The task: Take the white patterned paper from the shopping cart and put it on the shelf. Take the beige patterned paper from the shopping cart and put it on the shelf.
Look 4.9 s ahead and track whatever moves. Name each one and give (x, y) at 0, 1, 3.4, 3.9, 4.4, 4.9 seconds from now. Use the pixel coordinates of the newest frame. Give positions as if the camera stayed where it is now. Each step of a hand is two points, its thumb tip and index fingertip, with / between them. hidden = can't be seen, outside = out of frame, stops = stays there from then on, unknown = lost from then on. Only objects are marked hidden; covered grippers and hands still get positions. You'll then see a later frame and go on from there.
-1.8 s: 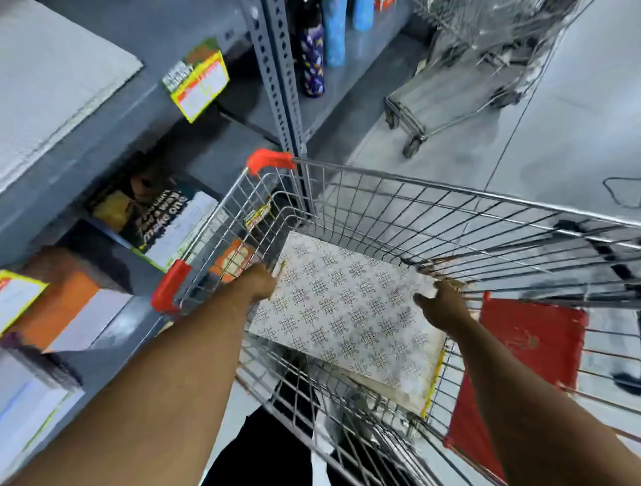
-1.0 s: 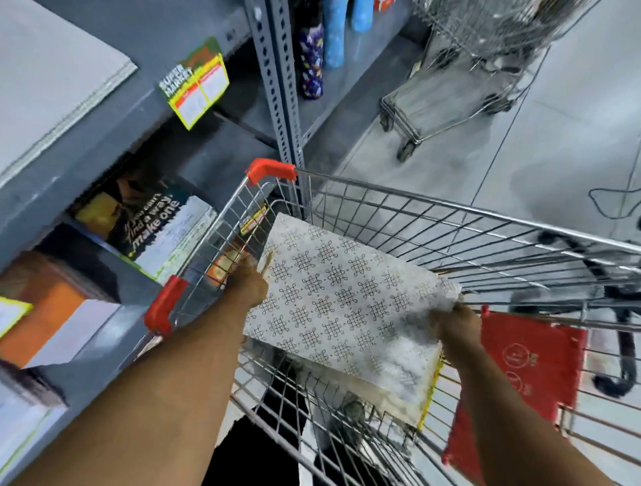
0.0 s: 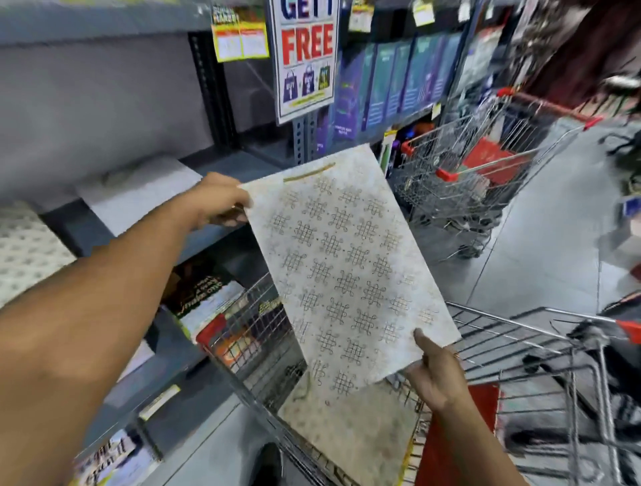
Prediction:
white patterned paper bag: (346, 271) (187, 223) (164, 202) stops
beige patterned paper bag: (356, 429) (356, 429) (344, 414) (326, 332) (261, 245) (142, 265)
left hand: (249, 204)/(249, 205) (113, 224)/(116, 218) unknown
right hand: (409, 335)/(411, 315) (264, 220)/(255, 228) (389, 394)/(386, 398) (378, 342)/(372, 336) (336, 266)/(328, 260) (244, 267)/(233, 259)

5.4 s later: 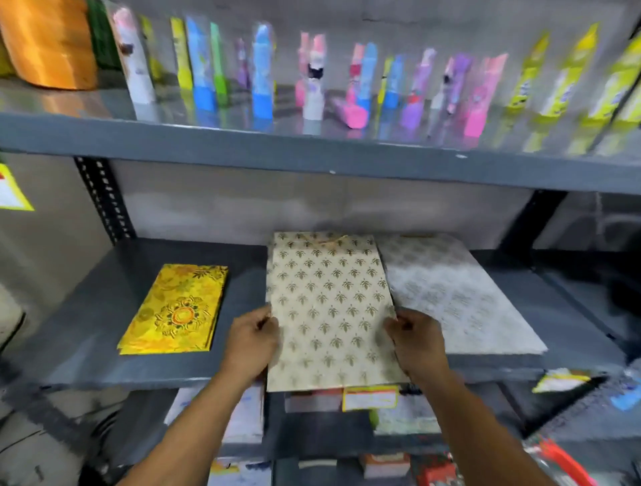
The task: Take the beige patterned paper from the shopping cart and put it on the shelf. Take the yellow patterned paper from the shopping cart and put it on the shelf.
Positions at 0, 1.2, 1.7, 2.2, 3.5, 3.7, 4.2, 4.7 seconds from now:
beige patterned paper bag: (329, 309) (308, 275) stops
yellow patterned paper bag: outside outside outside outside (432, 411) (298, 357) (168, 299) (172, 302)
left hand: (271, 320)/(287, 318) (434, 387)/(419, 356) unknown
right hand: (389, 324)/(387, 335) (545, 457)/(541, 432) outside outside (460, 449)/(448, 428) (340, 390)/(329, 370) (201, 314)/(200, 304) (205, 311)/(230, 297)

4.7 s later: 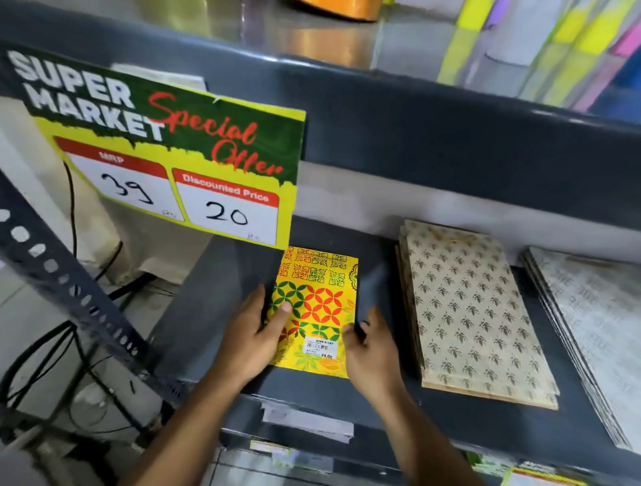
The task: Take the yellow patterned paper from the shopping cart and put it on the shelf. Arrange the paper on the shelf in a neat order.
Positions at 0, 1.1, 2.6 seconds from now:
beige patterned paper bag: (473, 309) (484, 319) (543, 352)
left hand: (287, 306)/(266, 287) (456, 401)/(430, 349) outside
right hand: (346, 327)/(367, 308) (528, 407)/(540, 375) outside

